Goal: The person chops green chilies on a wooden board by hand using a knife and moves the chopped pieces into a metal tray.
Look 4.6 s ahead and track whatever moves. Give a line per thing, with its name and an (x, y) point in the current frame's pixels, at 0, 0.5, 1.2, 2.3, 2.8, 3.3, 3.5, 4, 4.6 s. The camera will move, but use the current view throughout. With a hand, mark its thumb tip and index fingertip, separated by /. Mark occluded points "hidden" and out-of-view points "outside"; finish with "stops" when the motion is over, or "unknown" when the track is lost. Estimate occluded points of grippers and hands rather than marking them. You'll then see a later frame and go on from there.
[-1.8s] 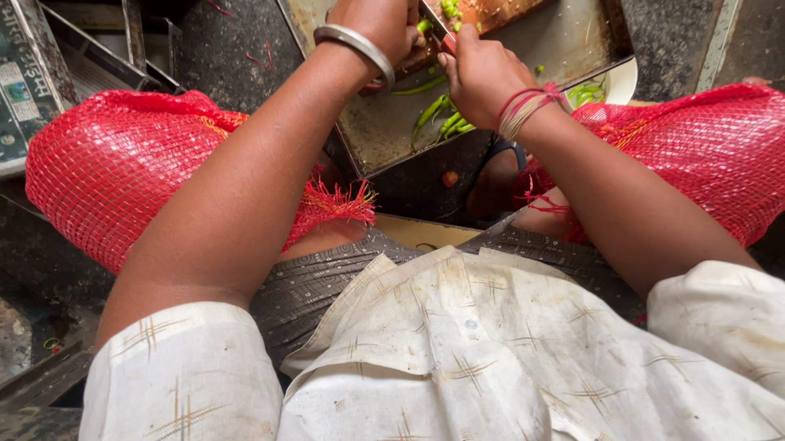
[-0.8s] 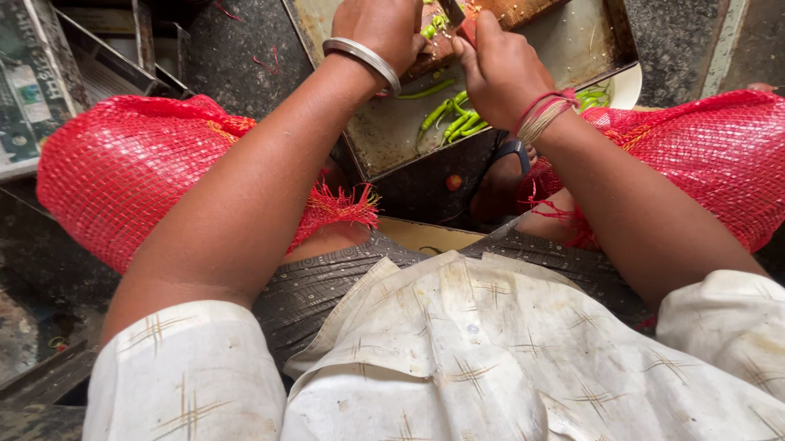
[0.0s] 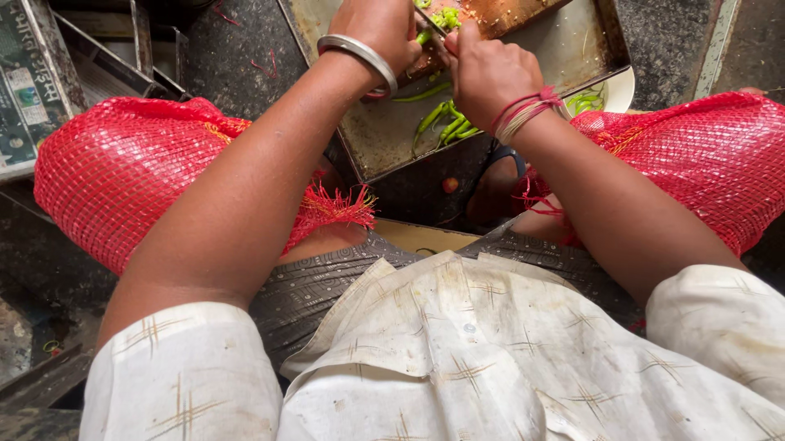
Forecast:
red-handled knife: (440, 33) (455, 14) (442, 38) (440, 43) (447, 31) (443, 40) (442, 41) (435, 49) (497, 4)
left hand: (416, 45)/(404, 36) (414, 41)/(404, 34) (416, 43)/(405, 33) (415, 48)/(406, 40) (428, 53)/(406, 39) (420, 49)/(406, 36) (429, 53)/(407, 35) (416, 46)/(404, 34) (428, 174)/(431, 173)
right hand: (452, 58)/(468, 41) (451, 40)/(464, 31) (443, 64)/(463, 56) (434, 64)/(452, 61) (445, 55)/(462, 47) (447, 61)/(472, 44) (441, 61)/(461, 54) (439, 74)/(461, 60) (497, 10)/(498, 13)

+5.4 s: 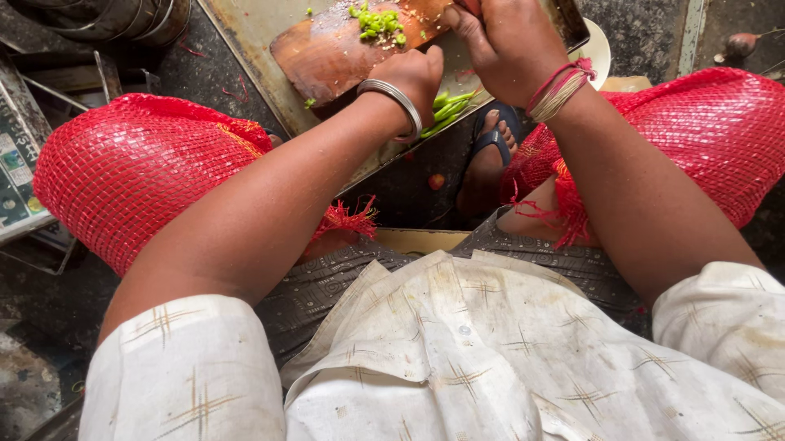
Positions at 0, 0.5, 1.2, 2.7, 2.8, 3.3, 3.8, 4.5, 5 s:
red-handled knife: (467, 5) (433, 16) (401, 41) (389, 52) (387, 59) (396, 40) (391, 44) (395, 45) (389, 57)
second bunch of green chilies: (440, 99) (354, 45) (357, 44) (364, 57) (360, 56) (367, 54) (364, 56) (367, 56) (370, 49)
left hand: (419, 111)/(424, 71) (355, 62)/(336, 38) (346, 47)/(336, 34) (378, 67)/(348, 39) (372, 69)/(352, 41) (380, 65)/(355, 39) (374, 60)/(352, 42) (373, 69)/(351, 44) (366, 64)/(352, 49)
right hand: (459, 15)/(467, 12) (430, 39)/(450, 21) (406, 62)/(428, 48) (394, 74)/(409, 57) (390, 82)/(411, 64) (402, 61)/(421, 46) (397, 69)/(416, 49) (399, 63)/(415, 48) (395, 81)/(410, 63)

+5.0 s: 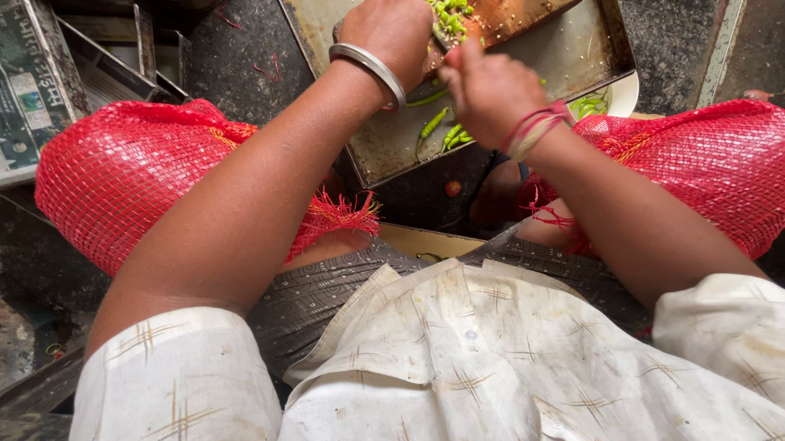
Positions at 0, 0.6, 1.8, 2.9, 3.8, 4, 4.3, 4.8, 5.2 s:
right hand: (449, 73)/(464, 58) (446, 73)/(469, 65) (447, 69)/(466, 62) (445, 67)/(467, 60) (450, 71)/(473, 60) (455, 62)/(475, 46) (444, 68)/(469, 64) (442, 81)/(458, 75) (457, 64)/(474, 69)

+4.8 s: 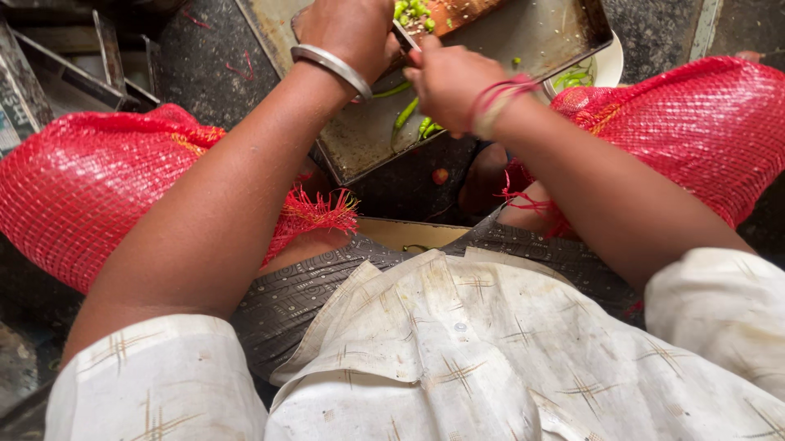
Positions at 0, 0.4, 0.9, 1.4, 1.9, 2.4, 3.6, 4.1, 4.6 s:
red-handled knife: (411, 45) (419, 30) (426, 50) (412, 37) (416, 41) (410, 47) (422, 40) (407, 43) (404, 42)
left hand: (398, 39)/(381, 24) (392, 33)/(385, 29) (397, 42)/(382, 30) (394, 41)/(387, 32) (403, 54)/(380, 37) (399, 51)/(382, 37) (405, 50)/(385, 42) (395, 44)/(383, 35) (394, 40)/(384, 35)
right hand: (407, 70)/(424, 61) (419, 51)/(440, 54) (422, 74)/(448, 78) (413, 61)/(437, 52) (409, 60)/(430, 66) (406, 70)/(426, 57) (419, 60)/(445, 76) (400, 57)/(421, 50) (403, 60)/(424, 49)

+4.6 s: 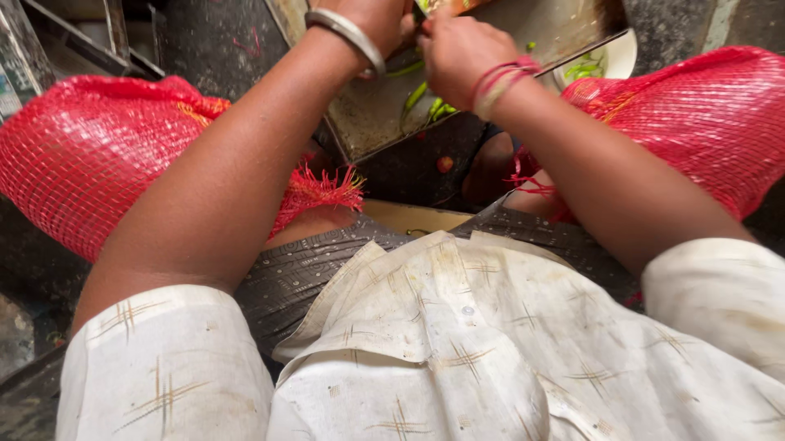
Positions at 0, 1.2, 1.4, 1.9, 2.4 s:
red-handled knife: (423, 20) (432, 25) (424, 22) (476, 1) (464, 5)
left hand: (412, 19)/(401, 13) (417, 23)/(404, 16) (415, 36)/(406, 26) (420, 119)/(423, 120) (401, 88)/(399, 60)
right hand: (422, 38)/(443, 29) (428, 47)/(447, 42) (421, 43)/(441, 30) (465, 25)/(489, 38) (457, 29)/(467, 6)

